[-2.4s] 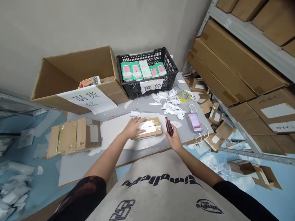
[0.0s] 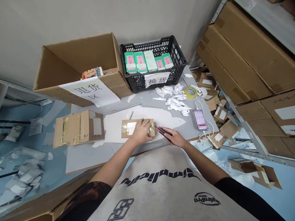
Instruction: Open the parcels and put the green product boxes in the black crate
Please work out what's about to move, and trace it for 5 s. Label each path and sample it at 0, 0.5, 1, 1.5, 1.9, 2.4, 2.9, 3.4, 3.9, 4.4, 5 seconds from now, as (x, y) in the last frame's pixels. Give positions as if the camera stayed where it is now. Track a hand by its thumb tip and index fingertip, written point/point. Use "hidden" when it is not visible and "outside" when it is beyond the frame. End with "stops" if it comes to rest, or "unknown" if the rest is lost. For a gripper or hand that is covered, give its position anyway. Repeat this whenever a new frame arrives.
red and black utility knife: (164, 133) (163, 134) (165, 134) (161, 127) (166, 128) (164, 132) (163, 134) (161, 135) (161, 136) (161, 137) (164, 131)
left hand: (151, 138)/(152, 126) (151, 138)/(151, 127) (151, 137)/(151, 127) (151, 138)/(150, 128) (152, 137)/(150, 129) (148, 130)/(151, 123) (150, 130)/(150, 122) (151, 129)/(151, 121) (149, 127)/(152, 121) (149, 128)/(151, 121) (150, 130)/(151, 121)

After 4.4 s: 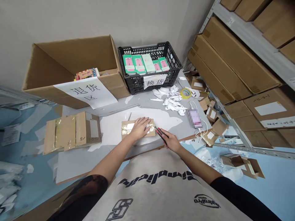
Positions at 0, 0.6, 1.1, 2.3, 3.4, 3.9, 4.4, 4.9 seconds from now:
red and black utility knife: (162, 135) (164, 129) (162, 131) (162, 135) (166, 124) (166, 124) (163, 122) (169, 126)
left hand: (150, 127)/(151, 120) (151, 128)/(151, 120) (151, 129)/(151, 120) (151, 129)/(151, 120) (145, 132)/(145, 122) (143, 128)/(143, 121) (142, 130)/(144, 124) (152, 130)/(151, 122)
right hand: (162, 134)/(161, 129) (165, 132)/(163, 125) (162, 131)/(160, 125) (162, 133)/(160, 129) (152, 130)/(152, 126) (151, 131)/(151, 125) (159, 126)/(158, 122) (170, 130)/(169, 126)

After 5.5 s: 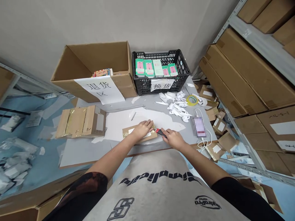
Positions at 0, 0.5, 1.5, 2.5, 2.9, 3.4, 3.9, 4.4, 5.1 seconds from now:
small taped cardboard parcel: (140, 133) (140, 132) (140, 133) (144, 128) (142, 125) (144, 128) (143, 129) (143, 126) (142, 119)
red and black utility knife: (162, 133) (160, 130) (164, 128) hidden hidden (158, 133) stops
left hand: (153, 129)/(153, 123) (152, 128)/(150, 125) (153, 128)/(152, 127) (136, 130)/(133, 122) (132, 117)/(132, 121) (133, 117)/(134, 117) (132, 124)/(127, 113) (134, 140)/(134, 131) (133, 128)/(127, 119)
right hand: (163, 137)/(161, 129) (163, 135)/(162, 127) (165, 130)/(167, 128) (154, 135)/(152, 122) (153, 133)/(150, 123) (153, 142)/(152, 138) (156, 142)/(152, 128) (154, 127)/(156, 114) (155, 120)/(157, 122)

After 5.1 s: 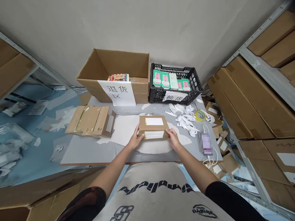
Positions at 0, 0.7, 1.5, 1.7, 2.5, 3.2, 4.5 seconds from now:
small taped cardboard parcel: (153, 127) (152, 132) (155, 136) (155, 142) (154, 135) (152, 139) (153, 137)
crumpled white packing paper: hidden hidden (154, 128) (155, 138) (154, 133) stops
left hand: (144, 135)/(139, 125) (145, 143)/(139, 132) (145, 147)/(145, 138) (144, 152)/(146, 143) (146, 135)/(148, 137) (146, 146)/(148, 143) (142, 148)/(143, 124)
right hand: (166, 131)/(168, 133) (164, 141)/(165, 132) (162, 149)/(165, 138) (162, 149)/(162, 144) (166, 134)/(163, 133) (162, 146)/(158, 132) (166, 146)/(164, 123)

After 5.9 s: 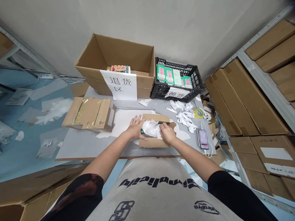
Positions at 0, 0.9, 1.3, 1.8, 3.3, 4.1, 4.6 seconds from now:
small taped cardboard parcel: (156, 131) (153, 130) (151, 129) (150, 130) (159, 123) (169, 117) (169, 117)
crumpled white packing paper: (152, 129) (154, 132) (154, 134) (155, 136) (150, 151) stops
green product box: (145, 131) (159, 125) (157, 126) (158, 126) (160, 121) (167, 111) (161, 124)
left hand: (146, 141)/(145, 118) (147, 140)/(145, 118) (147, 141)/(145, 119) (147, 142)/(145, 120) (149, 134)/(147, 114) (166, 122)/(163, 107) (166, 127)/(162, 119)
right hand: (161, 131)/(159, 128) (166, 125)/(164, 123) (162, 121)/(163, 124) (158, 127)/(164, 123) (168, 126)/(165, 120) (171, 117)/(171, 97) (167, 127)/(169, 118)

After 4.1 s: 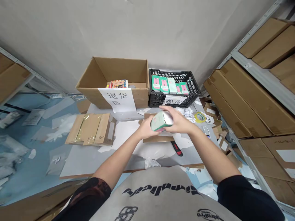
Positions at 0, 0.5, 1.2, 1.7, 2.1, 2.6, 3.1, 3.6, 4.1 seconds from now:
green product box: (161, 121) (157, 135) (152, 135) (152, 137) (150, 137) (146, 138) (146, 140) (147, 141) (125, 135)
cream tumbler with shiny lid: hidden hidden hidden hidden (154, 135) (160, 137) (162, 141) (161, 136) (196, 136)
left hand: (161, 132)/(158, 117) (160, 138)/(157, 129) (151, 140)/(151, 130) (148, 142)/(145, 133) (147, 143)/(143, 134) (145, 143)/(145, 133) (145, 146)/(147, 135) (145, 147)/(143, 135) (132, 142)/(118, 134)
right hand: (163, 128)/(161, 108) (161, 139)/(164, 128) (164, 145)/(163, 132) (158, 144)/(155, 131) (163, 146)/(162, 142) (161, 145)/(158, 133) (161, 147)/(159, 140) (166, 140)/(164, 128) (204, 137)/(214, 113)

